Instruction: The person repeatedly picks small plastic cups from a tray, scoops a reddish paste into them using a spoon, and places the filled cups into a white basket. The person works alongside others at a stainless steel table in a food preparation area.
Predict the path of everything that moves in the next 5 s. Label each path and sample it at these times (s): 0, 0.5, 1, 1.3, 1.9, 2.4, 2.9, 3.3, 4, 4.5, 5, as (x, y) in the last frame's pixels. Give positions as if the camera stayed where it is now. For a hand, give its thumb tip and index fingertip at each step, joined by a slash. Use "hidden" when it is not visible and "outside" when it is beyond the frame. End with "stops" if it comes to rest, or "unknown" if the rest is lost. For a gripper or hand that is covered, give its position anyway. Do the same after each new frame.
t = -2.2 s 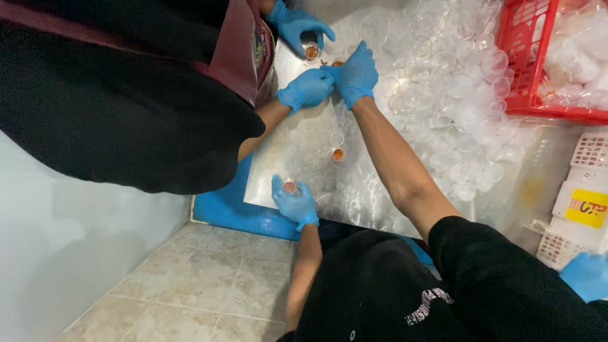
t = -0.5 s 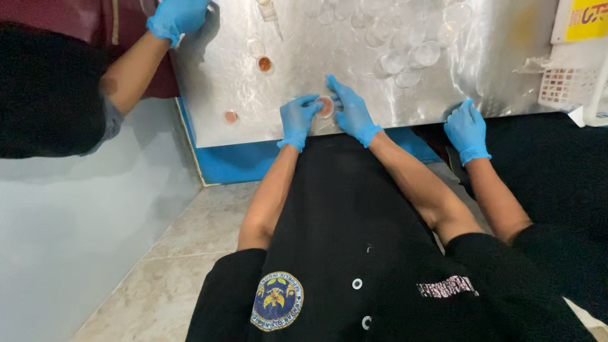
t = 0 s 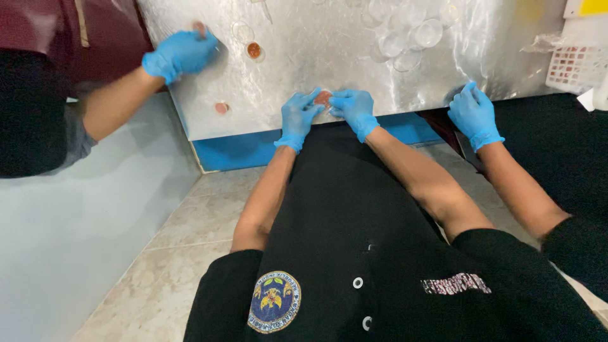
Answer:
small plastic cup of red paste: (221, 107) (221, 107) (221, 107) (240, 101) (355, 71) (469, 42) hidden hidden hidden hidden hidden
wider plastic cup of red paste: (323, 98) (325, 91) (348, 3) (348, 3) (348, 3) (348, 3) (348, 3) (348, 3) (348, 3) (305, 94) (365, 82)
small plastic cup of red paste: hidden (271, 84) (273, 85) (255, 96) hidden hidden hidden hidden hidden hidden hidden
small plastic cup of red paste: hidden hidden hidden hidden hidden (246, 32) (245, 28) (258, 92) (237, 105) (237, 105) (269, 102)
small plastic cup of red paste: hidden hidden hidden hidden hidden hidden hidden hidden (264, 43) (264, 43) (265, 87)
left hand: (323, 105)/(319, 85) (330, 94)/(321, 71) (262, 105)/(235, 97) (246, 93)/(226, 82) (339, 98)/(343, 67) (287, 90)/(274, 75) (242, 16)/(234, 23) (256, 79)/(251, 71) (305, 63)/(302, 47) (268, 95)/(246, 77) (267, 87)/(258, 62)
right hand: (330, 96)/(329, 93) (323, 81)/(335, 85) (272, 91)/(265, 70) (253, 101)/(241, 81) (404, 70)/(401, 67) (452, 36)/(499, 7) (315, 106)/(308, 72) (263, 49)/(258, 24) (338, 52)/(342, 24) (303, 79)/(298, 60) (264, 89)/(260, 80)

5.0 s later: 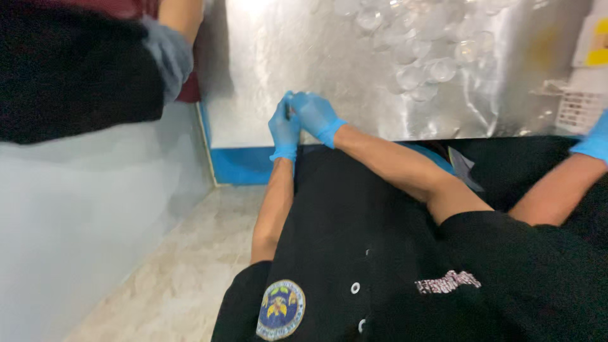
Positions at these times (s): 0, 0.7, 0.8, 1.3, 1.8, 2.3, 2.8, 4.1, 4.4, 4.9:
wider plastic cup of red paste: (382, 110) (466, 102) (481, 90) (474, 81) (499, 86) (499, 86) hidden hidden hidden hidden
small plastic cup of red paste: (293, 120) (330, 119) (332, 109) (289, 110) (273, 113) (267, 116) stops
left hand: (291, 107)/(287, 85) (332, 129)/(333, 111) (336, 119)/(336, 102) (298, 116)/(292, 102) (281, 117)/(271, 103) (340, 114)/(329, 83) (367, 24)/outside (347, 88)/(342, 65) (341, 115)/(344, 96) (347, 110)/(352, 92)
right hand: (289, 108)/(287, 100) (457, 95)/(475, 81) (472, 85)/(494, 70) (461, 80)/(490, 64) (431, 93)/(456, 64) (373, 77)/(390, 39) (417, 67)/(491, 45) outside outside (431, 63)/(454, 45)

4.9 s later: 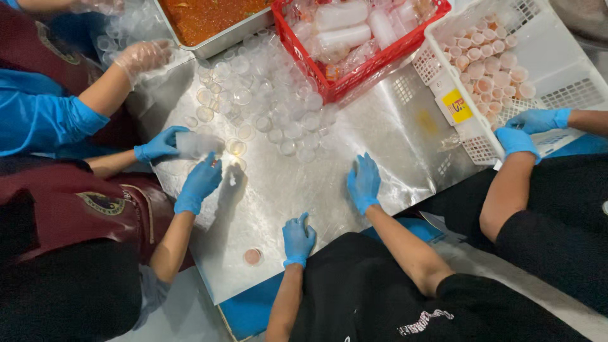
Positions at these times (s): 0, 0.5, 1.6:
left hand: (310, 223)/(308, 209) (331, 241)/(332, 246) (302, 291)/(297, 275)
right hand: (350, 168)/(358, 152) (352, 217)/(360, 186) (235, 197)/(235, 180)

